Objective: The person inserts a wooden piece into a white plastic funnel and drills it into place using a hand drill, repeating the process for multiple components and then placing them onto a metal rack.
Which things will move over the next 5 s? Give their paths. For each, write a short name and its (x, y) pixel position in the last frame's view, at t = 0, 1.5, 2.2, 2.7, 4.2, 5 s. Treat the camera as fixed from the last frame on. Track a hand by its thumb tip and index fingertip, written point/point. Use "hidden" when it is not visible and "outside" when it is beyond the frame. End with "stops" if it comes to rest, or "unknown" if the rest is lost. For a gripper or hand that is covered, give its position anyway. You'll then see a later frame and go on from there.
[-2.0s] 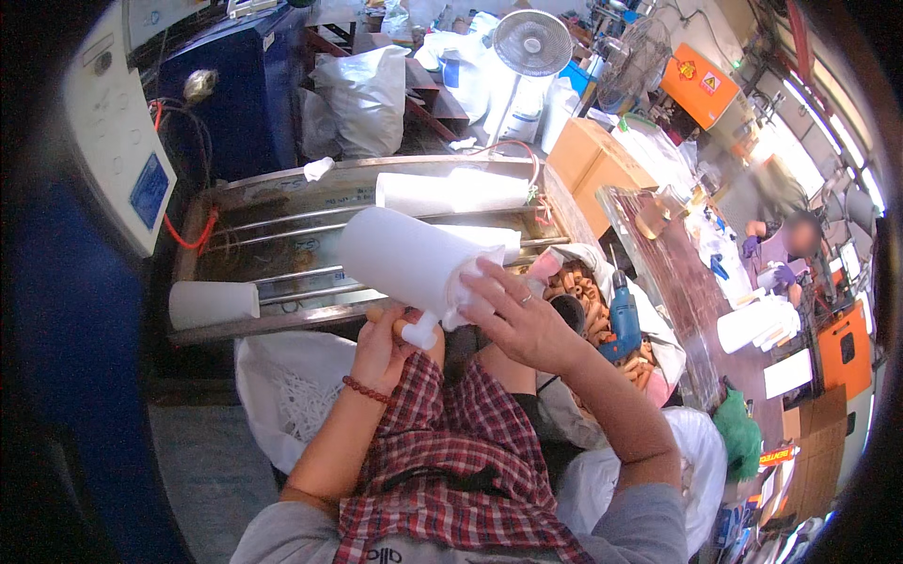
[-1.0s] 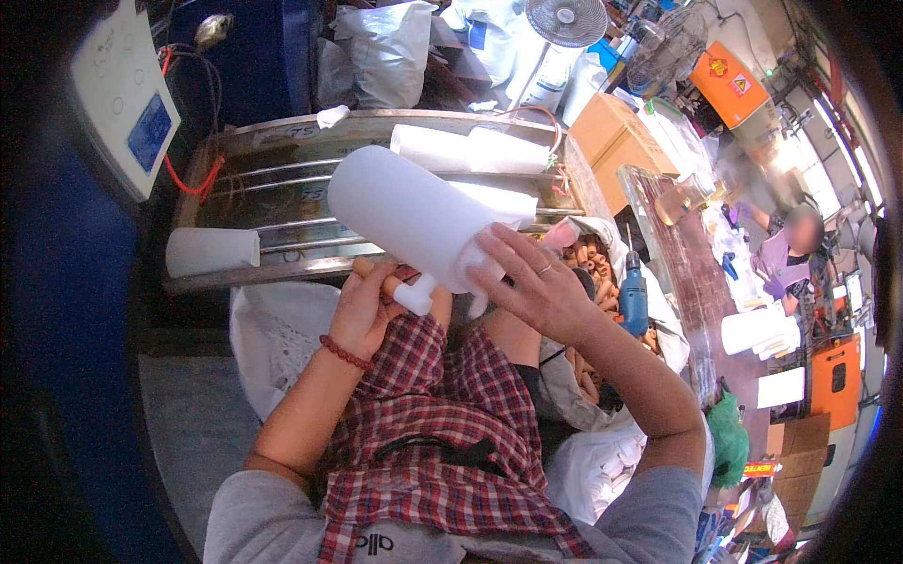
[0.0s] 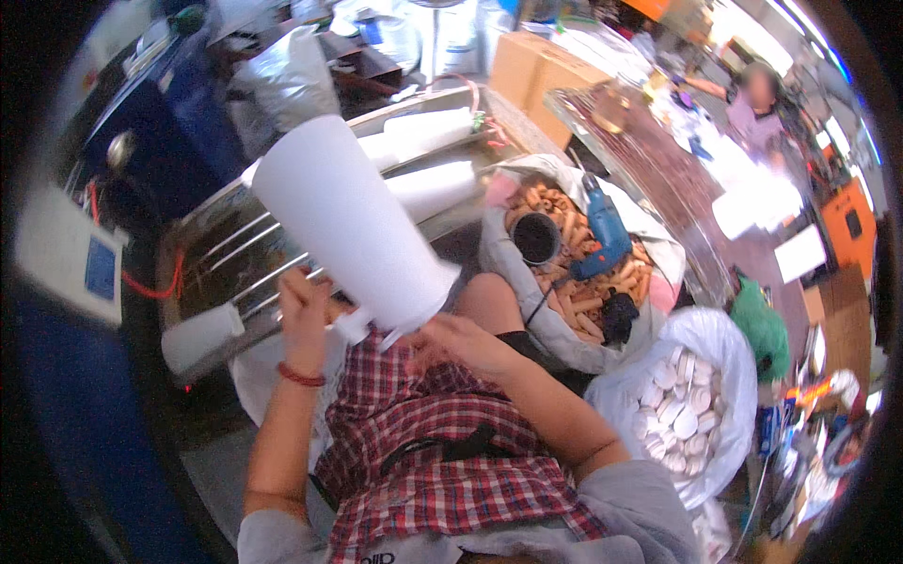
white plastic jug with wooden handle: (353, 226) (425, 378) (425, 378) (425, 378) (364, 388) (389, 393)
blue electric drill: (607, 230) (622, 234) (514, 310) (515, 308) (511, 312) (508, 313)
left hand: (321, 284)/(309, 275) (536, 232)/(531, 232) (356, 287)/(359, 282) (366, 279)/(369, 272) (336, 325)/(343, 322) (374, 327)/(369, 326)
right hand: (425, 323)/(405, 328) (630, 250)/(618, 250) (548, 333)/(533, 338) (550, 331)/(536, 332) (551, 330)/(539, 322) (547, 336)/(531, 329)

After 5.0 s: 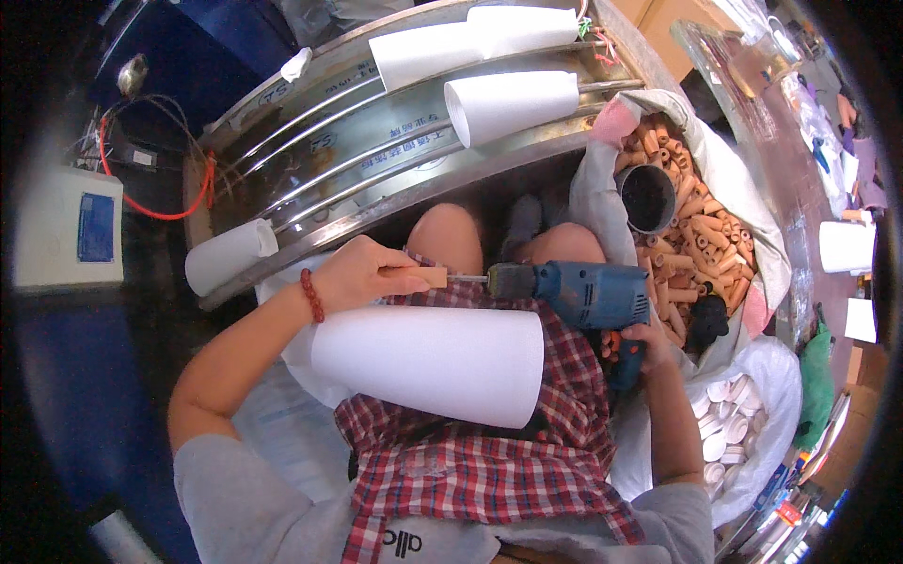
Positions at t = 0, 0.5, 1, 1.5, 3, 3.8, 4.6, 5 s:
white plastic jug with wooden handle: (427, 364) (423, 376) (446, 394) (500, 376) (830, 275) (839, 232) stops
blue electric drill: (593, 295) (591, 297) (636, 317) (745, 215) (728, 202) stops
left hand: (420, 287)/(415, 279) (414, 310)/(405, 298) (415, 353)/(412, 321) (458, 393)/(448, 345) (390, 275)/(391, 269) (390, 282)/(392, 280) (345, 289)/(349, 286) (354, 291)/(356, 283)
right hand: (629, 333)/(611, 313) (627, 345)/(616, 301) (674, 370)/(659, 337) (746, 241)/(735, 233) (854, 286)/(847, 292) (690, 217)/(685, 188) (735, 230)/(739, 220) (731, 324)/(736, 315)

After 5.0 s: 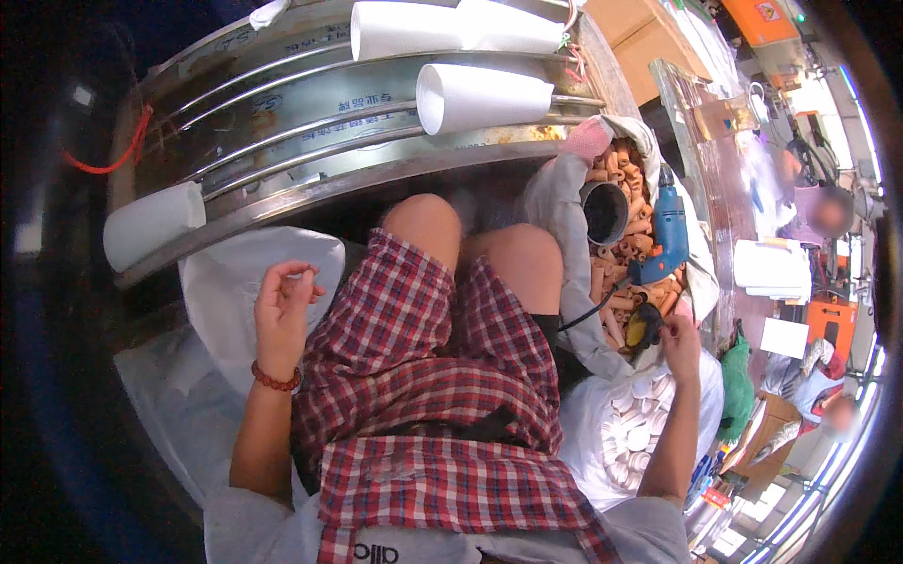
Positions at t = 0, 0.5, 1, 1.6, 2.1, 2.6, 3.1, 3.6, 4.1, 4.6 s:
black and yellow cloth: (643, 327) (525, 258) (424, 244) (535, 171) (408, 213) (360, 341) (370, 340) (557, 312) (640, 304) (648, 311)
left hand: (305, 277)/(307, 267) (376, 323)/(380, 312) (324, 299)/(328, 295) (304, 285)/(308, 282) (323, 284)/(326, 280) (376, 356)/(374, 341) (375, 352)/(371, 332) (361, 320)/(359, 290) (408, 240)/(401, 221) (193, 354)/(182, 352)
right hand: (664, 329)/(669, 321) (584, 232)/(574, 213) (406, 194)/(404, 188) (546, 145)/(535, 141) (418, 202)/(415, 194) (361, 343)/(333, 327) (381, 327)/(356, 316) (583, 311)/(582, 282) (638, 311)/(652, 294) (440, 270)/(442, 235)

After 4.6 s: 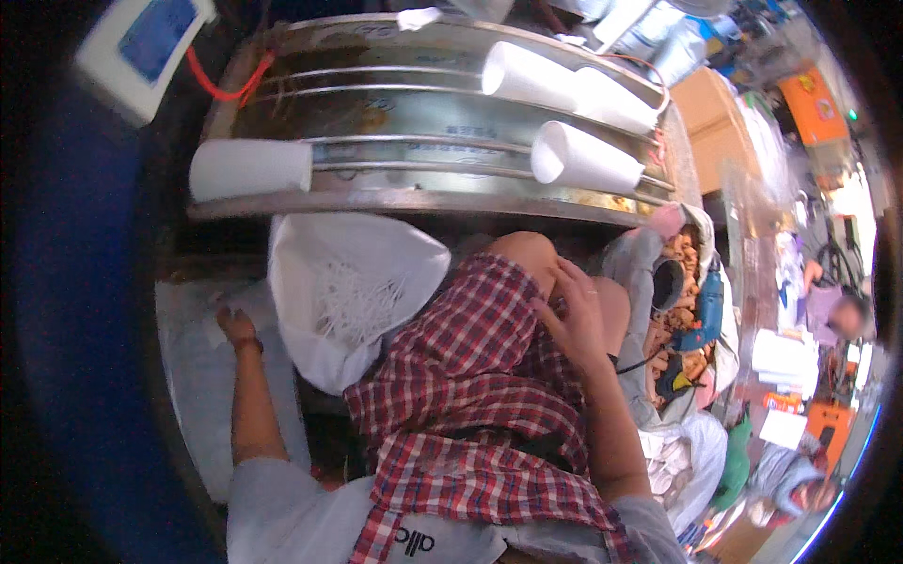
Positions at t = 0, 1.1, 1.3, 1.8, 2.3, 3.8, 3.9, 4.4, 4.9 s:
white plastic jug: (251, 169) (251, 169) (251, 169) (251, 169) (251, 169) (251, 169) (251, 169) (231, 141) (382, 103)
white plastic jug: (240, 313) (226, 309) (226, 321) (223, 303) (370, 334) (514, 153) stops
black and yellow cloth: (676, 375) (676, 375) (676, 375) (676, 375) (676, 375) (665, 387) (679, 390) (709, 387) (613, 147)
left hand: (237, 312)/(224, 305) (228, 335)/(223, 323) (204, 341)/(194, 338) (174, 344)/(189, 335) (298, 286)/(315, 289) (390, 125)/(382, 139) (355, 159)/(346, 158) (279, 124)/(276, 121) (344, 131)/(315, 111)
right hand: (543, 303)/(554, 274) (545, 292)/(545, 281) (562, 299)/(558, 291) (457, 393)/(450, 378) (412, 412)/(393, 381) (678, 389)/(683, 382) (698, 393)/(699, 384) (723, 379)/(721, 362) (668, 122)/(636, 107)

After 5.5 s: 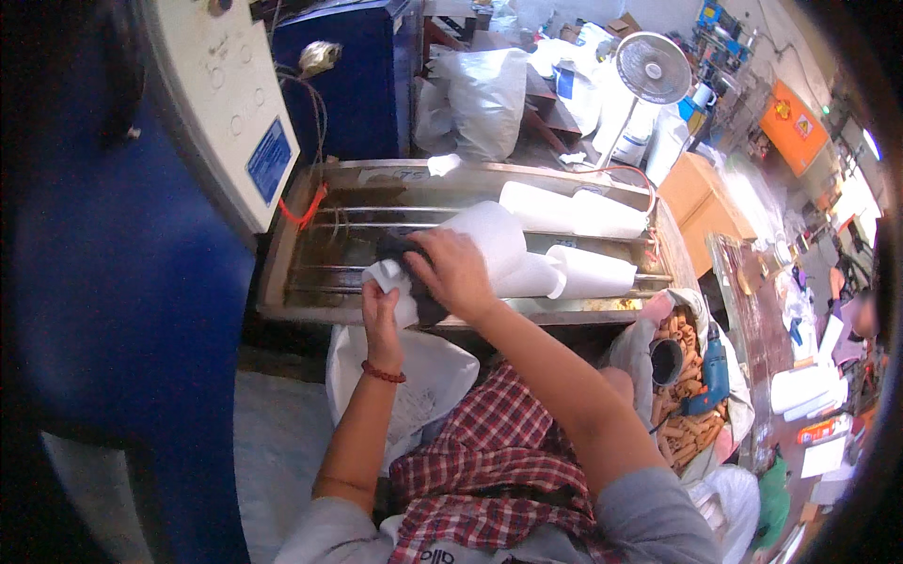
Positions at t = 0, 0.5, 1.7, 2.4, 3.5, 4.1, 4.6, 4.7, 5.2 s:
white plastic jug: (459, 257) (407, 289) (517, 356) (530, 425) (549, 436) (553, 448) (554, 451) (554, 455) (522, 458)
black and yellow cloth: (412, 271) (455, 268) (677, 390) (674, 444) stops
wooden handle piece: hidden hidden hidden hidden (531, 394) (536, 409) (533, 407) (531, 414) (511, 393)
left hand: (389, 289)/(386, 271) (379, 304)/(361, 289) (435, 340)/(448, 331) (485, 394)/(482, 365) (516, 402)/(512, 382) (519, 417)/(519, 394) (517, 420)/(517, 395) (516, 424)/(517, 398) (503, 400)/(510, 394)
right hand: (416, 255)/(421, 242) (441, 258)/(444, 228) (660, 422)/(660, 410) (709, 424)/(716, 424) (561, 407)/(556, 384) (544, 424)/(550, 409) (537, 422)/(548, 402) (535, 426)/(544, 411) (681, 375)/(674, 364)

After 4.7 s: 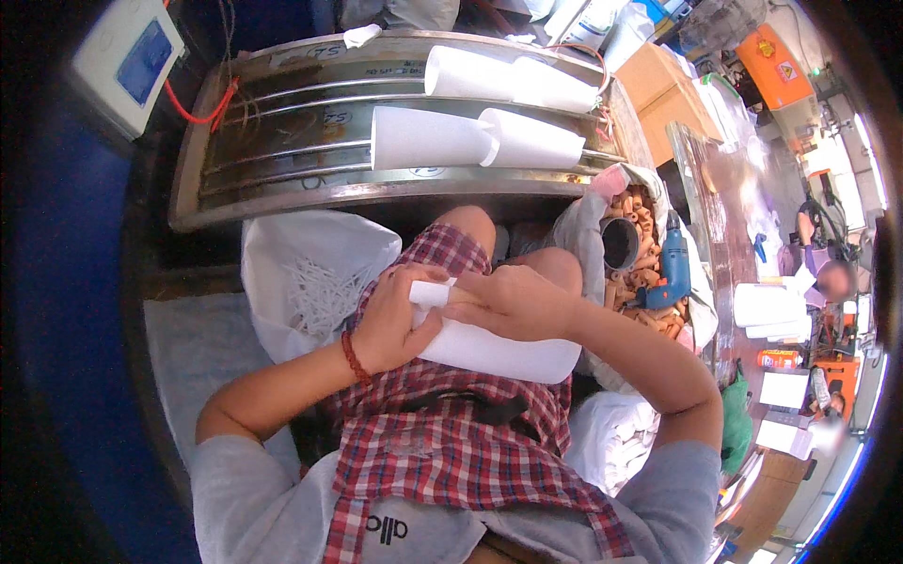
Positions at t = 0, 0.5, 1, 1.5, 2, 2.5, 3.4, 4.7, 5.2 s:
white plastic jug: (491, 348) (458, 350) (462, 323) (462, 323) (462, 323) (462, 323) (462, 323) (387, 316) (402, 324)
blue electric drill: (674, 266) (674, 266) (676, 267) (683, 270) (648, 299) (574, 303) stops
wooden handle piece: (466, 298) (445, 275) (441, 267) (441, 267) (441, 267) (441, 267) (441, 267) (380, 248) (393, 254)
left hand: (438, 310)/(436, 277) (426, 281)/(436, 274) (590, 244)/(598, 239) (600, 252)/(601, 250) (511, 196)/(513, 195) (441, 206)/(443, 200) (449, 210)/(452, 201) (401, 234)/(398, 243) (424, 241)/(420, 243)
right hand: (458, 312)/(471, 292) (641, 262)/(632, 248) (671, 288)/(661, 283) (680, 283)/(668, 278) (652, 340)/(631, 337) (591, 340)/(572, 333) (593, 339)/(573, 332) (597, 340)/(577, 327) (598, 340)/(579, 324)

